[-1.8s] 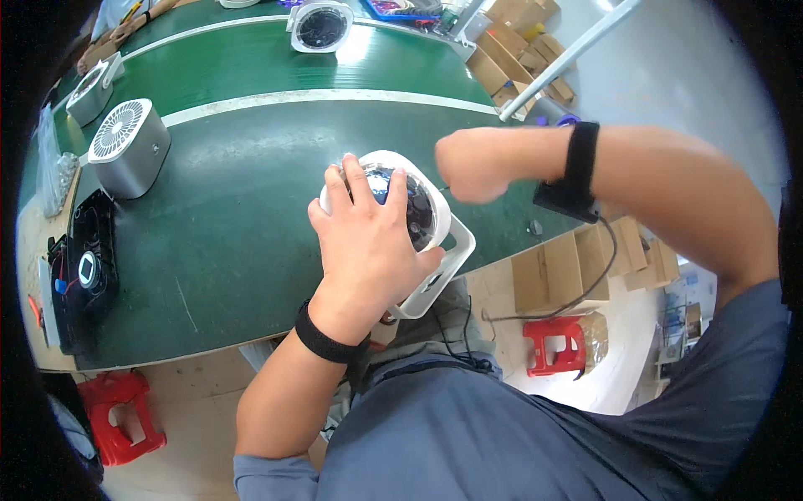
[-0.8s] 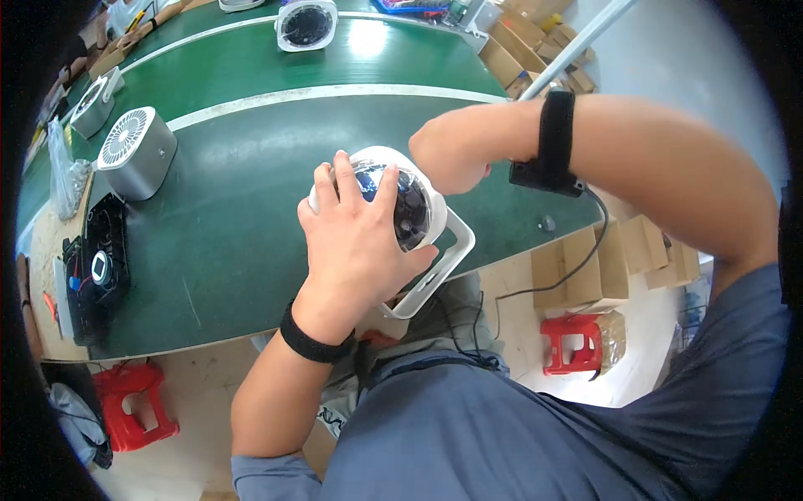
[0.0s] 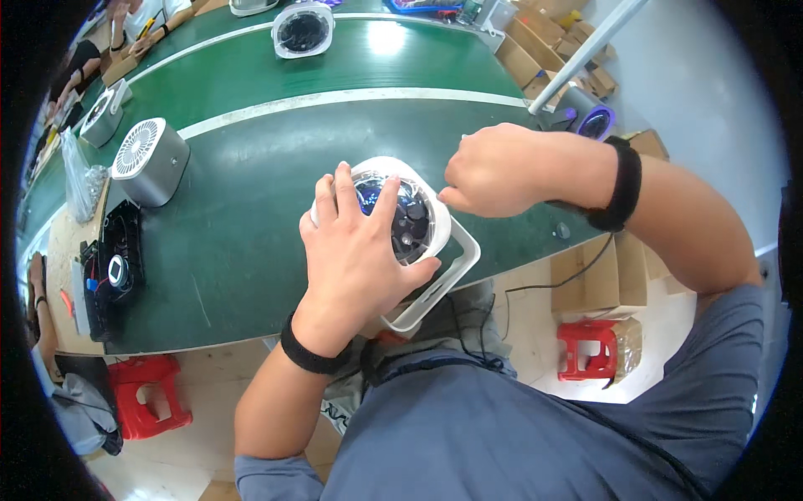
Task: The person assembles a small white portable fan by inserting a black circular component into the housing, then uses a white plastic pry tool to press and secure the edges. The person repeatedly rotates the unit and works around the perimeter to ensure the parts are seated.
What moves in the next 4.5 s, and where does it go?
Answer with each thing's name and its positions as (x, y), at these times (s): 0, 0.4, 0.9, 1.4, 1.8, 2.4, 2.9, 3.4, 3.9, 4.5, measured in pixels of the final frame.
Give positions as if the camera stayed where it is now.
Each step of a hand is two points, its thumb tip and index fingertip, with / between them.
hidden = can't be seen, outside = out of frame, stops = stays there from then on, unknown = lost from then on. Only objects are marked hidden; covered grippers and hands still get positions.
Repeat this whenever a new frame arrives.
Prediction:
white portable fan with black insert and loop stand: (394, 225) (393, 225) (396, 225) (379, 217) (386, 218) (396, 229) (389, 206) (410, 216) (400, 224) (399, 224)
white plastic pry tool: hidden (486, 141) (486, 141) (485, 153) (493, 146) (466, 150) (442, 225) (447, 190) (503, 164) (515, 175)
thin black pry tool: hidden hidden (455, 214) (500, 199) stops
left hand: (416, 263)/(390, 182) (413, 265)/(391, 182) (416, 264)/(396, 182) (457, 246)/(448, 178) (428, 256)/(390, 169) (433, 265)/(389, 184) (449, 202)/(467, 174) (444, 217)/(446, 163) (434, 267)/(393, 186) (437, 264)/(400, 184)
right hand: (452, 202)/(479, 190) (441, 207)/(449, 202) (473, 237)/(469, 215) (516, 173)/(510, 159) (533, 162)/(529, 167) (534, 170)/(476, 116) (524, 236)/(441, 202) (526, 215)/(484, 185) (558, 153)/(562, 163) (571, 151)/(581, 157)

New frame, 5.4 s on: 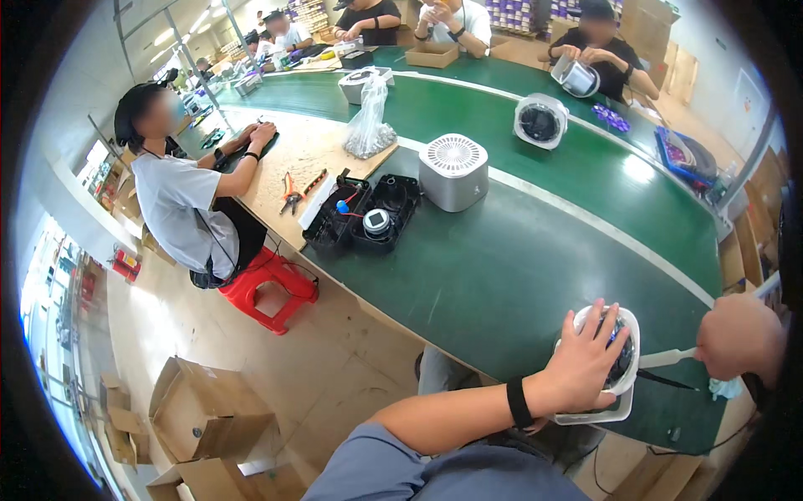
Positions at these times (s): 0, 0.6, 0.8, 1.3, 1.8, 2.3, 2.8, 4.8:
white portable fan with black insert and loop stand: (605, 353) (604, 356) (603, 357) (604, 356) (600, 358) (599, 360) stops
white plastic pry tool: (675, 357) (676, 351) (667, 355) (674, 353) (671, 358) (671, 363) (646, 370) (668, 375)
right hand: (712, 361)/(717, 358) (709, 349)/(715, 346) (693, 366)/(706, 359) (708, 354)/(711, 352) (695, 368)/(713, 368) (698, 372)/(687, 369) (680, 383)/(675, 378) (691, 393)/(690, 400)

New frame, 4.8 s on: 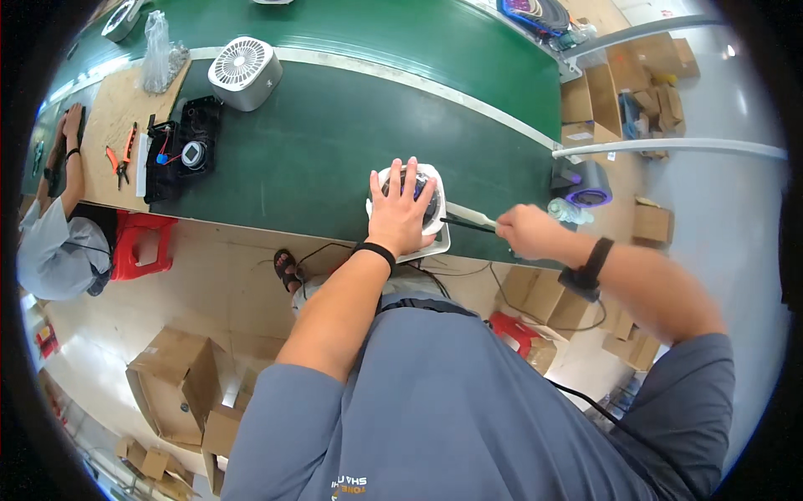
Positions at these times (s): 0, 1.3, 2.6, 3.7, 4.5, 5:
right hand: (503, 235)/(506, 239) (528, 229)/(500, 212) (514, 234)/(494, 223) (503, 220)/(498, 217) (519, 228)/(499, 215) (517, 229)/(494, 215)

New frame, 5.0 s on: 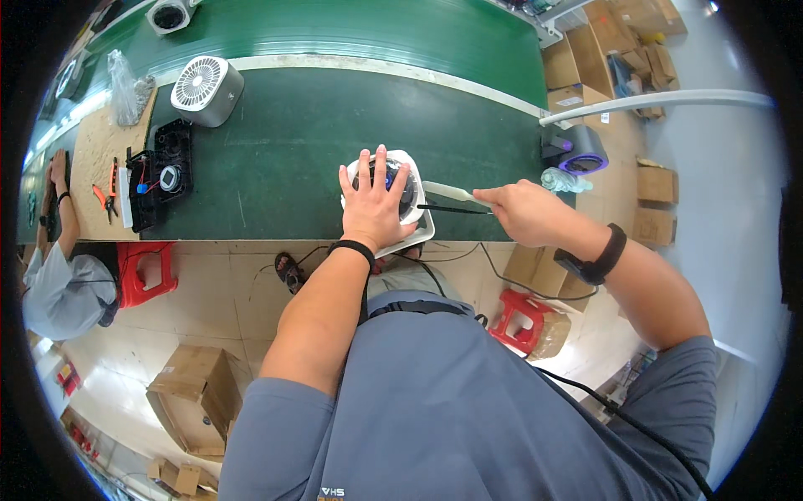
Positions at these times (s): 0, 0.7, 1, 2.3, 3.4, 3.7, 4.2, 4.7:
white plastic pry tool: (458, 193) (449, 184) (437, 181) (433, 184) (437, 193) (438, 195) (424, 193) (430, 205)
thin black pry tool: (454, 209) (454, 209) (454, 209) (455, 235) (456, 162) stops
left hand: (409, 225)/(407, 165) (409, 225)/(406, 167) (410, 226)/(408, 169) (399, 234)/(401, 170) (406, 215)/(382, 153) (414, 218)/(412, 156) (415, 211)/(408, 149) (410, 215)/(403, 152)
right hand: (503, 209)/(479, 196) (487, 204)/(478, 196) (466, 186)/(452, 184) (479, 246)/(477, 255) (433, 199)/(440, 196) (457, 207)/(462, 206) (456, 212)/(456, 211) (444, 226)/(446, 226)

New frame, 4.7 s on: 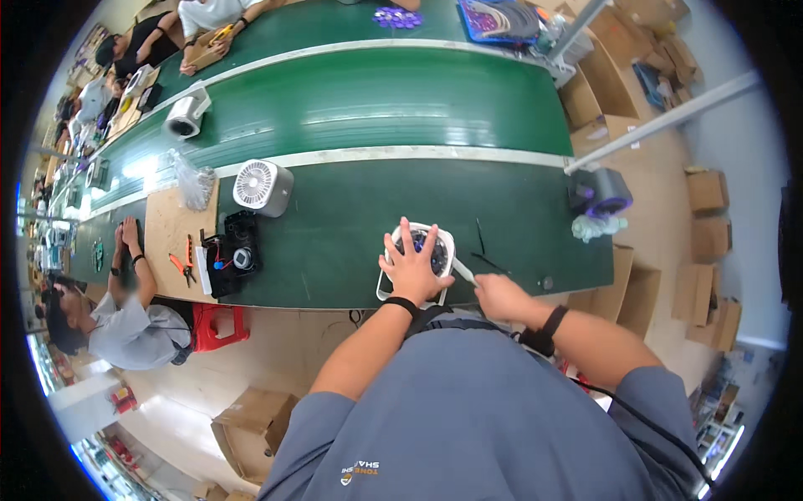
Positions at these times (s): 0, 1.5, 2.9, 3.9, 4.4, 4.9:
white plastic pry tool: (465, 272) (460, 270) (462, 256) (463, 242) stops
left hand: (448, 283)/(435, 229) (447, 274)/(430, 224) (446, 266)/(417, 218) (446, 262)/(411, 213) stops
right hand: (475, 291)/(479, 290) (466, 292)/(467, 287) (475, 270)/(474, 269) (487, 257)/(485, 256) (490, 253)/(490, 253) (482, 258)/(480, 260)

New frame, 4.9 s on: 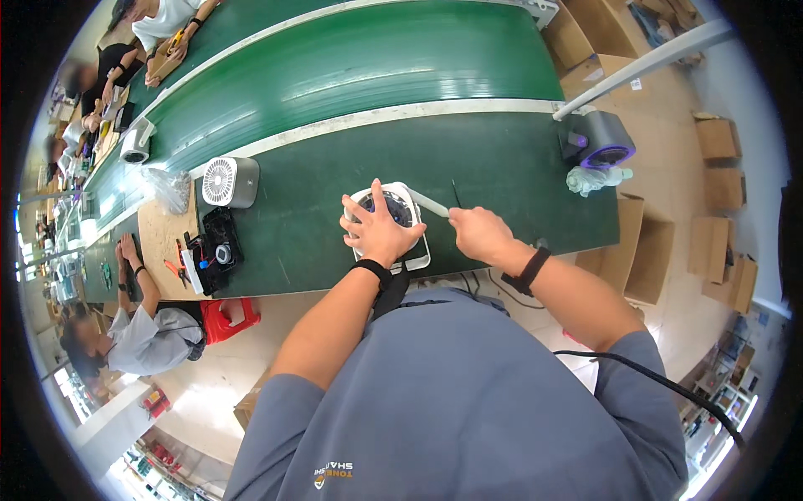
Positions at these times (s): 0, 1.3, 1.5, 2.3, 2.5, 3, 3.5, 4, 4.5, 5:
white plastic pry tool: (435, 207) (435, 215) (440, 203) (440, 187) (438, 209) (412, 193) (430, 206) (429, 204) (427, 201) (425, 198)
right hand: (458, 224)/(458, 225) (449, 225)/(452, 225) (457, 213)/(458, 214) (460, 187)/(466, 189) (453, 222)/(457, 228) (433, 206)/(437, 204) (441, 217)/(449, 219) (426, 224)/(434, 220) (428, 211)/(433, 209) (458, 196)/(456, 193)

